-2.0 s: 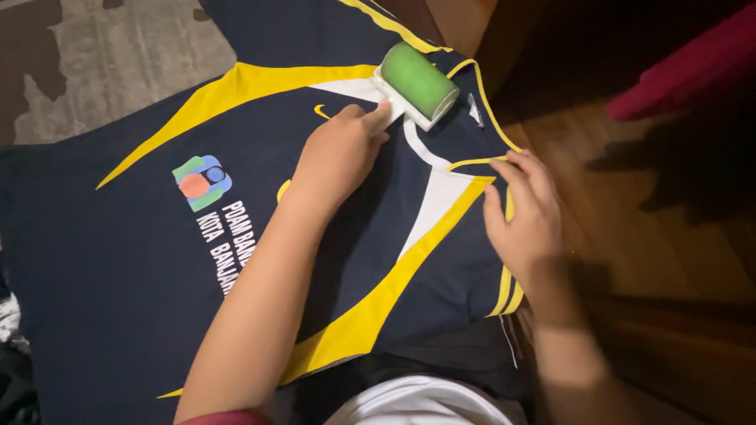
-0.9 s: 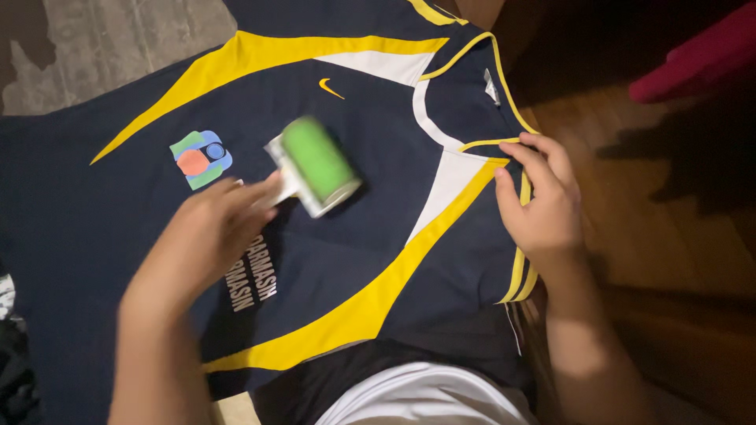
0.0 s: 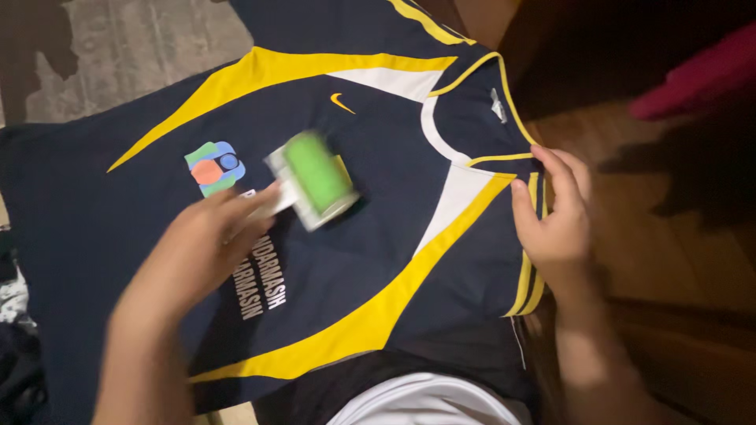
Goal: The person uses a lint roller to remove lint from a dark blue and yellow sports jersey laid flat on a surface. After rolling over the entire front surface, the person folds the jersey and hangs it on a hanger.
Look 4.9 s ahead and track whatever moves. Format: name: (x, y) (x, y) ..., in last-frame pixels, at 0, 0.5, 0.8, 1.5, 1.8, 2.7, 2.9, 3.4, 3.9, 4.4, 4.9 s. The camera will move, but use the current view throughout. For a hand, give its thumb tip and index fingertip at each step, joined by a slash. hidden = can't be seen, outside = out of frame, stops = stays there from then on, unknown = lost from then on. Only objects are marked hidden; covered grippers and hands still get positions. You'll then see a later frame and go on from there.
green lint roller with white handle: (311, 181) (277, 207) (410, 113) (232, 274) (266, 244) (373, 189) (302, 233) (456, 177) (421, 195) (193, 331) (334, 222)
left hand: (264, 230)/(271, 194) (237, 260)/(244, 222) (373, 160)/(381, 128) (193, 327)/(201, 279) (224, 303)/(234, 254) (323, 236)/(341, 199) (244, 291)/(273, 240) (397, 218)/(421, 183) (365, 230)/(389, 198) (140, 390)/(152, 345) (320, 285)/(310, 238)
right hand: (518, 185)/(536, 149) (516, 179)/(532, 150) (520, 178)/(537, 145) (527, 183)/(543, 155) (482, 242)/(499, 204) (532, 201)/(544, 172) (539, 203)/(550, 175) (581, 205)/(598, 179) (590, 216)/(606, 194) (477, 216)/(480, 200) (417, 276)/(414, 259)

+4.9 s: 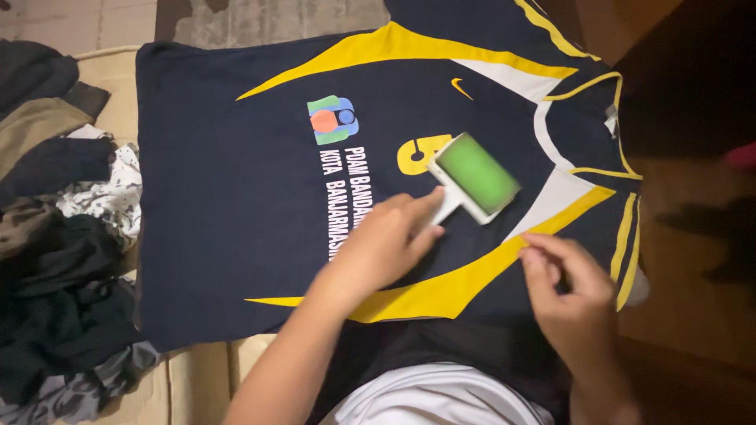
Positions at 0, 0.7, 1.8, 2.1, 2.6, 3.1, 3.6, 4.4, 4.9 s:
green lint roller with white handle: (471, 181) (508, 193) (448, 143) (386, 135) (333, 104) (332, 110) (322, 123) (318, 126) (360, 129)
dark blue and yellow sports jersey: (425, 155) (425, 155) (425, 155) (425, 155) (451, 166) (440, 166) (448, 171) stops
left hand: (440, 233)/(441, 190) (399, 280)/(402, 238) (226, 153)/(202, 127) (224, 100)/(195, 78) (157, 55)/(146, 57) (130, 44)/(132, 40) (146, 58)/(132, 40) (236, 124)/(202, 84) (264, 219)/(225, 185)
right hand: (530, 255)/(531, 239) (525, 241)/(550, 183) (475, 179)/(484, 151) (413, 169)/(412, 145) (362, 144)/(359, 120) (360, 146)/(357, 121) (353, 151)/(345, 128) (352, 155)/(342, 132) (405, 160)/(391, 133)

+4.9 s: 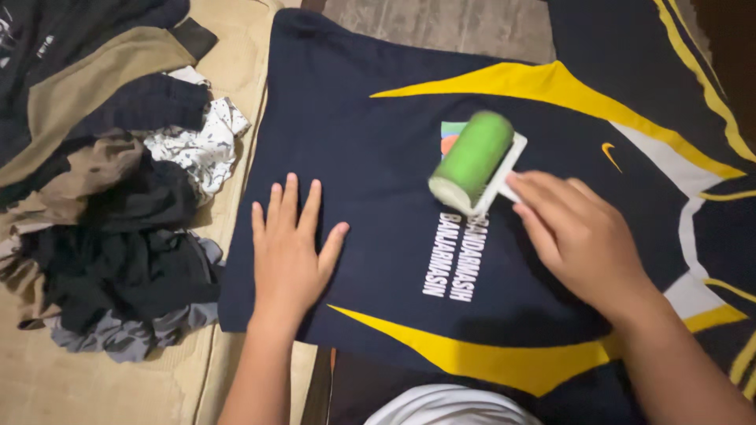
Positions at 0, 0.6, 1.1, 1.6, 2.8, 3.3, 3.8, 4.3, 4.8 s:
green lint roller with white handle: (478, 165) (406, 208) (593, 251) (664, 132) (750, 171) outside outside outside (752, 354)
dark blue and yellow sports jersey: (550, 215) (550, 215) (550, 215) (549, 218) (584, 177) (585, 157) stops
left hand: (343, 227)/(313, 183) (354, 253)/(333, 213) (377, 246)/(353, 202) (485, 98)/(469, 51) (534, 97)/(520, 40) (616, 346)/(645, 294) (615, 365)/(643, 297) (604, 402)/(637, 383) (604, 404)/(635, 382)
right hand: (519, 213)/(514, 180) (445, 247)/(432, 218) (614, 306)/(640, 243) (693, 178)/(701, 141) outside (744, 392)/outside (715, 298)/(749, 265) (726, 362)/(754, 329) (703, 406)/(735, 372)

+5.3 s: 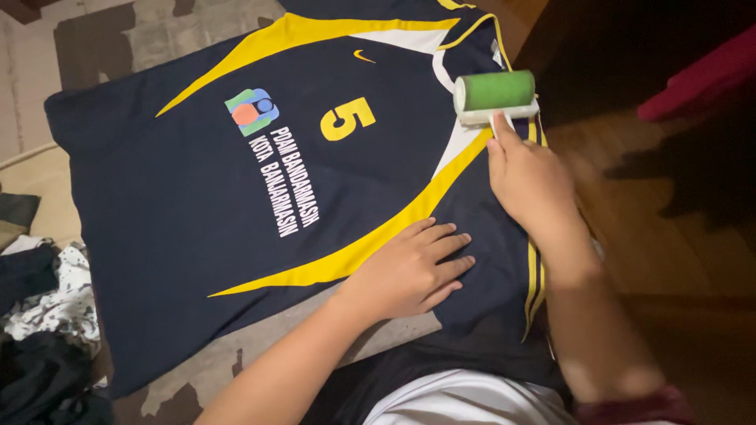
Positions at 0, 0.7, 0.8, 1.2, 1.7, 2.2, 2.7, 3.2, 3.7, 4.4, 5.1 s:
green lint roller with white handle: (496, 99) (496, 137) (495, 134) (417, 200) (360, 168) (369, 176) (441, 207) (339, 170) (463, 221) (325, 180) (318, 185)
right hand: (492, 144)/(497, 114) (498, 188)/(505, 157) (497, 186)/(505, 152) (453, 247)/(448, 214) (396, 218)/(385, 183) (406, 225)/(395, 190) (497, 253)/(473, 219) (383, 209)/(366, 182) (517, 258)/(494, 225) (379, 211)/(357, 185) (373, 210)/(348, 184)

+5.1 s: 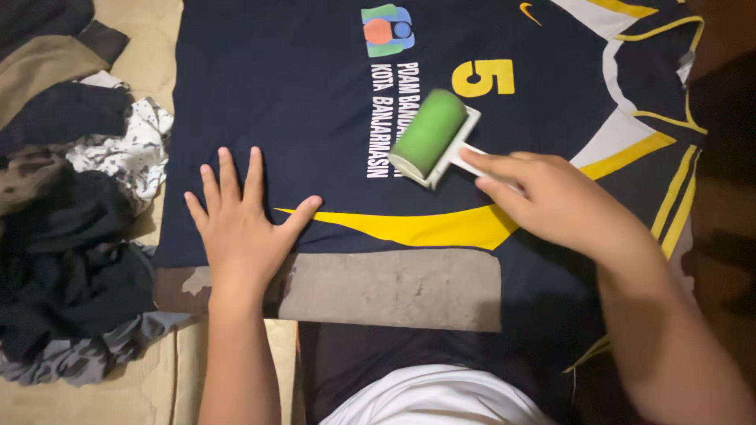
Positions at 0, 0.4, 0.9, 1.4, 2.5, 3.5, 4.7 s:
green lint roller with white handle: (433, 139) (509, 195) (445, 160) (474, 189) (517, 221) (471, 205) (398, 180)
left hand: (317, 202)/(252, 152) (321, 203)/(251, 153) (292, 188)/(245, 155) (286, 188)/(249, 155) (354, 251)/(325, 194) (226, 215)/(214, 195) (330, 247)/(329, 234)
right hand: (483, 187)/(464, 151) (562, 245)/(544, 206) (496, 210)/(477, 172) (522, 247)/(503, 201) (607, 281)/(556, 229) (553, 261)/(505, 216) (456, 241)/(425, 198)

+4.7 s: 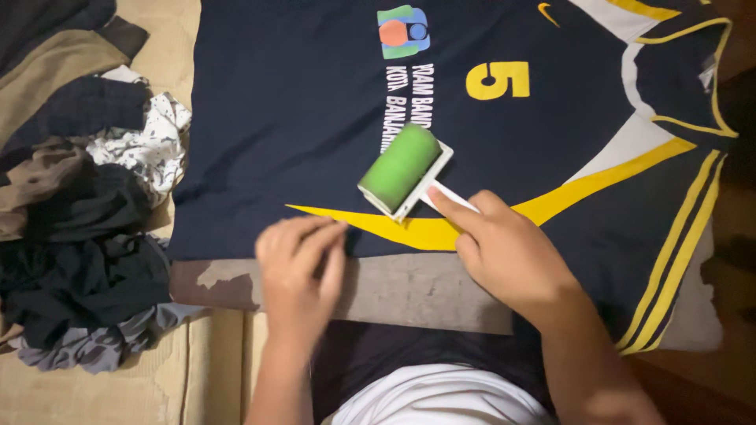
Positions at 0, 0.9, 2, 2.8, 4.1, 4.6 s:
green lint roller with white handle: (406, 174) (399, 162) (369, 108) (336, 156) (314, 157) (270, 236)
left hand: (336, 242)/(335, 228) (386, 265)/(383, 224) (361, 160)/(340, 127) (323, 207)/(307, 175) (305, 204)/(289, 182) (265, 290)/(243, 265)
right hand: (465, 238)/(434, 192) (408, 270)/(407, 207) (498, 221)/(520, 170) (471, 238)/(487, 181) (423, 262)/(417, 215) (422, 264)/(416, 214)

